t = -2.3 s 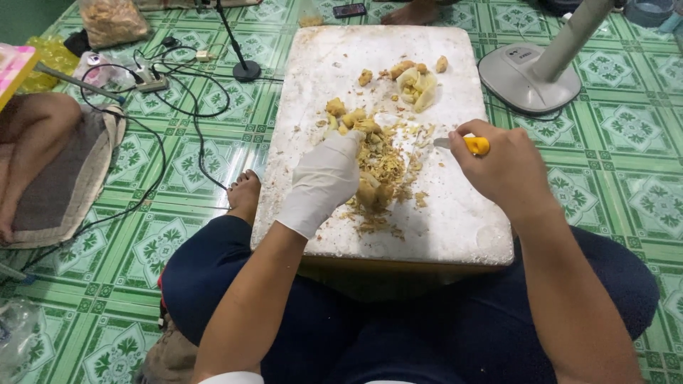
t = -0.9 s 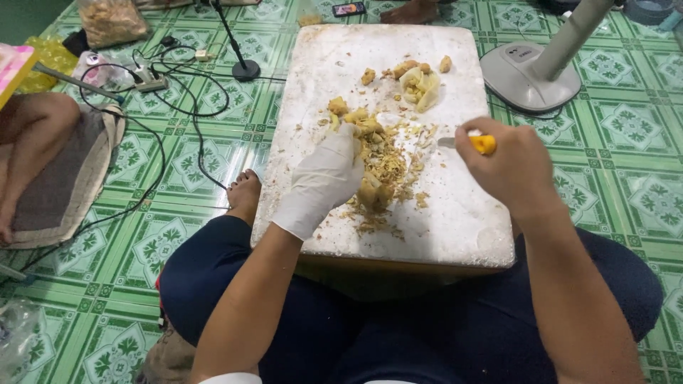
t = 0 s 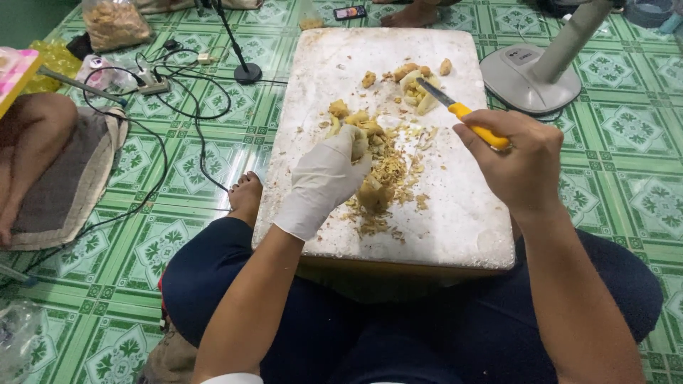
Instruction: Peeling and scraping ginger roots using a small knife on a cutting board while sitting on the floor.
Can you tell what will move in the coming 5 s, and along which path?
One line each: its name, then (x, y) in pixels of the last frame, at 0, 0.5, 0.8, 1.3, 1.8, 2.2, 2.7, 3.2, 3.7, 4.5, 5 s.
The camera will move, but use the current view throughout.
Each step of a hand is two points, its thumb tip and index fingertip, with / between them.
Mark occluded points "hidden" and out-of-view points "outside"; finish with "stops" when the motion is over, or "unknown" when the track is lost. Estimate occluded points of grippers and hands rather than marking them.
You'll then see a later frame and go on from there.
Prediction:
knife with yellow handle: (459, 110) (435, 118) (404, 156) (403, 162) (402, 164) (405, 165) (404, 167) (402, 165) (405, 158) (399, 166) (410, 154)
left hand: (364, 157)/(359, 151) (362, 119)/(388, 131) (355, 117)/(368, 125) (346, 107)/(357, 150) (350, 104)/(362, 145) (355, 113)/(372, 148) (357, 111)/(370, 142) (359, 112)/(372, 144) (371, 128)/(379, 149) (352, 115)/(366, 147) (368, 124)/(374, 154)
right hand: (459, 128)/(467, 115) (467, 150)/(473, 114) (440, 175)/(434, 152) (411, 172)/(413, 158) (403, 179)/(413, 165) (404, 178)/(415, 164) (402, 179)/(413, 166) (401, 177)/(413, 166) (402, 171)/(416, 166) (401, 179)/(412, 166) (405, 167)/(421, 159)

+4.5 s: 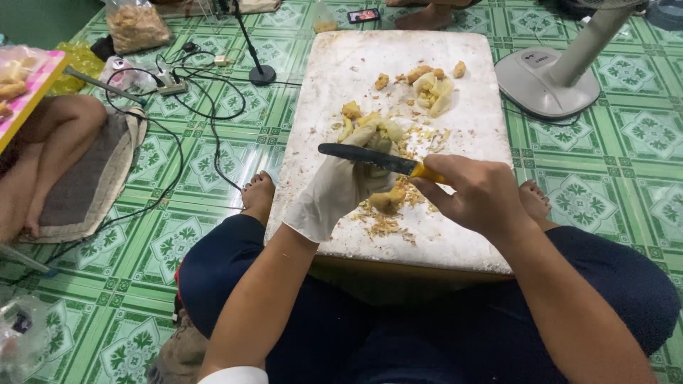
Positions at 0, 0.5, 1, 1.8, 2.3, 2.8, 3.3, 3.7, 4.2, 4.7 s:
knife with yellow handle: (413, 169) (424, 156) (429, 153) (434, 153) (446, 136) (456, 134) (434, 152) (427, 160) stops
small ginger piece: (374, 147) (381, 149) (316, 118) (362, 116) (363, 125) (372, 122) (384, 129) stops
left hand: (368, 117)/(381, 149) (383, 127)/(389, 156) (331, 104)/(328, 98) (393, 134)/(380, 102) (381, 132)/(371, 104) (389, 127)/(381, 104) (395, 146)/(389, 91) (402, 147)/(398, 94) (401, 144)/(397, 123) (405, 149)/(402, 116)
right hand: (415, 181)/(426, 168) (419, 170)/(435, 162) (428, 164)/(445, 155) (434, 162)/(449, 154) (441, 148)/(463, 142) (460, 143)/(462, 142) (431, 162)/(443, 153) (426, 170)/(437, 158) stops

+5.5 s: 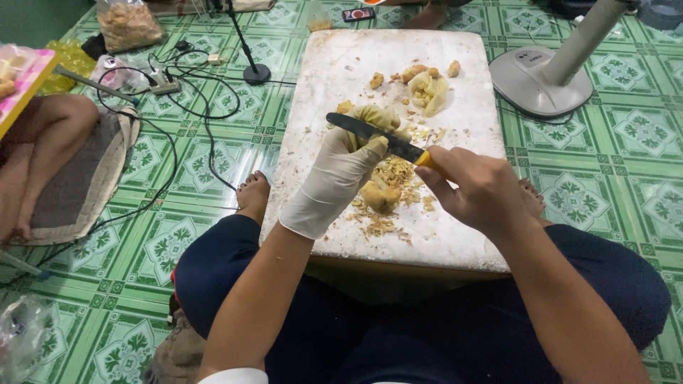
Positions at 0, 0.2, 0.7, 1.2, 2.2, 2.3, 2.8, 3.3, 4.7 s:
knife with yellow handle: (419, 157) (422, 153) (431, 143) (442, 140) (430, 152) (430, 151) (434, 148) (424, 157) (440, 138)
small ginger piece: (375, 129) (367, 124) (354, 121) (374, 138) (376, 123) (376, 124) (381, 119) (368, 122) (349, 118)
left hand: (391, 142)/(384, 124) (394, 137)/(380, 111) (382, 119)/(361, 98) (407, 153)/(380, 115) (379, 142)/(380, 100) (378, 144)/(380, 104) (371, 119)/(376, 81) (359, 118)/(373, 103) (359, 102)/(359, 112)
right hand: (416, 168)/(428, 156) (420, 163)/(434, 152) (435, 149)/(444, 138) (445, 146)/(456, 134) (428, 161)/(440, 150) (427, 161)/(438, 151) (429, 158)/(440, 148) (418, 168)/(434, 158) (439, 147)/(451, 135)

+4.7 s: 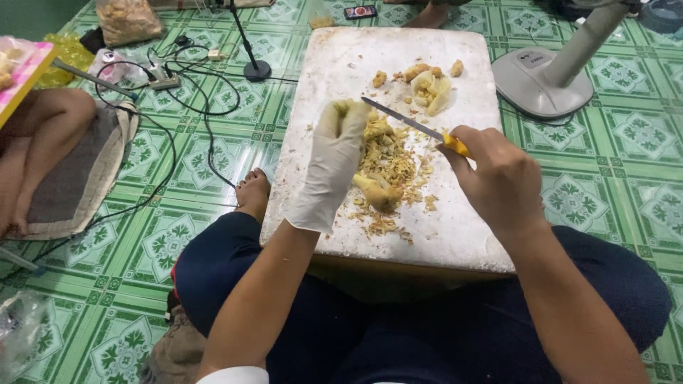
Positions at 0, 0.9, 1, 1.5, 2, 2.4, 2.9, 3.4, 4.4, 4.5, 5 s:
knife with yellow handle: (444, 139) (447, 140) (447, 139) (447, 143) (445, 147) (449, 143) (452, 140) (448, 144) (439, 144) (434, 150) (426, 161)
small ginger piece: (353, 117) (366, 139) (364, 139) (359, 132) (358, 130) (369, 140) (365, 134) (365, 136) (379, 133) (379, 132) (372, 135)
left hand: (364, 102)/(364, 112) (393, 141)/(391, 131) (390, 142)/(390, 126) (396, 132)/(384, 120) (388, 127)/(375, 115) (390, 152)/(377, 122) (379, 135)/(372, 120) (391, 144)/(372, 120) (383, 124)/(388, 109) (378, 119)/(388, 109) (355, 104)/(376, 129)
right hand: (443, 148)/(455, 136) (449, 146)/(457, 130) (450, 147)/(456, 131) (453, 145)/(457, 131) (452, 148)/(454, 136) (455, 145)/(458, 132) (456, 144)/(460, 130) (453, 148)/(456, 132) (428, 154)/(446, 141) (425, 158)/(443, 147) (417, 172)/(432, 165)

